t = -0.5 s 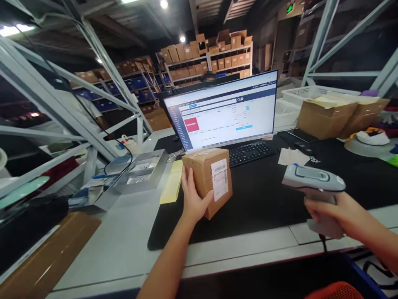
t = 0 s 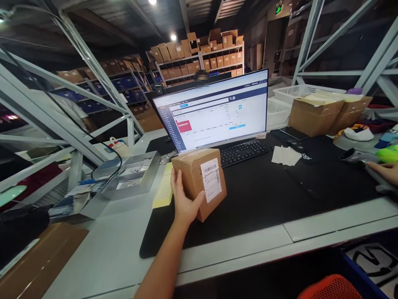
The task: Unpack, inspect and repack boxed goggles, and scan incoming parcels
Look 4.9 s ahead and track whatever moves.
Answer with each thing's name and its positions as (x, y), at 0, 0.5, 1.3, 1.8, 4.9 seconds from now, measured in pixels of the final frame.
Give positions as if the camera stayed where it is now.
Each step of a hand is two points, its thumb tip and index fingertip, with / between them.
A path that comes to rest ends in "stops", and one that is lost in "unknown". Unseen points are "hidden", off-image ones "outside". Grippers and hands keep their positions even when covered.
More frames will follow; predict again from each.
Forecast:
cardboard parcel with shipping label: (202, 182) (212, 199) (212, 201) stops
gray handheld barcode scanner: (342, 173) (364, 161) stops
black computer mouse: (297, 145) (305, 135) (301, 139) (299, 140) (305, 137)
left hand: (202, 190)/(179, 169) (198, 189)/(205, 188) unknown

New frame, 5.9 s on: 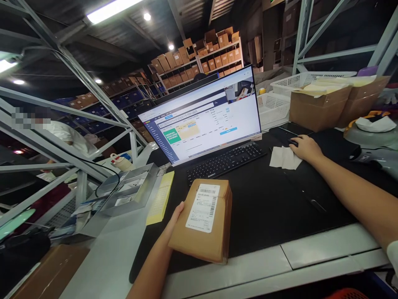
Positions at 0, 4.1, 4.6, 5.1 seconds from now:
black computer mouse: (295, 142) (296, 140) (296, 139) (299, 133)
right hand: (290, 144)/(290, 140) (294, 142)/(295, 136) (294, 142)/(295, 136) (293, 139)/(294, 129)

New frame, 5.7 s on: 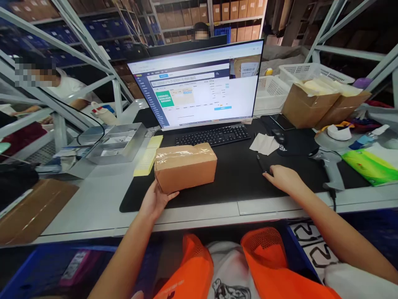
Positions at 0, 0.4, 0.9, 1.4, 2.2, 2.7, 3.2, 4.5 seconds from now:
cardboard parcel with shipping label: (185, 167) (187, 167) (186, 176) (182, 174) (163, 187) (141, 193) hidden (191, 173)
black utility knife: (264, 167) (269, 172) (232, 188) (221, 189) (213, 154) (184, 169) (227, 197) (246, 181)
left hand: (161, 177)/(168, 172) (187, 174)/(178, 148) (182, 194)/(203, 171) (199, 194)/(192, 171) (145, 203)/(142, 185) (109, 189)/(123, 185) unknown
right hand: (265, 174)/(272, 176) (270, 175)/(271, 176) (243, 190)/(238, 182) (228, 190)/(224, 183) (213, 157)/(216, 164) (178, 170)/(181, 177) (233, 205)/(231, 205) (251, 185)/(252, 181)

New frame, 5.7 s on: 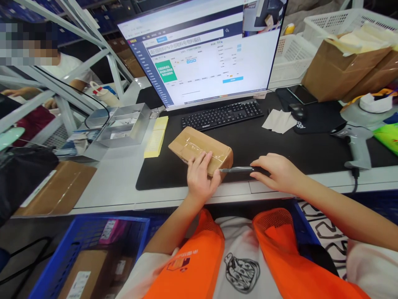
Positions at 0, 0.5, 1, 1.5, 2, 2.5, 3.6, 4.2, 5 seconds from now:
cardboard parcel with shipping label: (201, 152) (202, 151) (201, 152) (214, 153) (219, 148) (215, 148) (219, 147) (224, 150) (221, 151)
black utility knife: (241, 169) (241, 170) (267, 142) (250, 149) (227, 151) (222, 150) (234, 145) (285, 135) hidden
left hand: (216, 170)/(212, 154) (216, 170)/(211, 153) (214, 172)/(211, 156) (194, 163)/(185, 145) (209, 167)/(209, 160) (208, 167)/(208, 160) (216, 163)/(220, 153) (218, 143)/(222, 130) (213, 118)/(218, 120)
right hand: (252, 173)/(251, 168) (250, 172)/(250, 168) (273, 147)/(274, 145) (253, 153)/(244, 157) (234, 154)/(230, 148) (231, 154)/(230, 147) (246, 148)/(247, 143) (287, 137)/(287, 135) (246, 151)/(248, 145)

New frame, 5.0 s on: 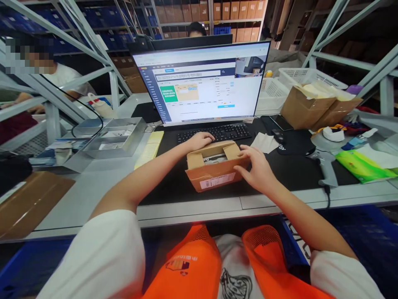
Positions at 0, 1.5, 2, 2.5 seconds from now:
cardboard parcel with shipping label: (216, 166) (230, 179) (225, 137) (229, 155)
goggles in retail box: (215, 158) (224, 169) hidden hidden
right hand: (238, 167)/(240, 161) (256, 187)/(251, 180) (245, 156)/(249, 116) (228, 159)/(215, 129)

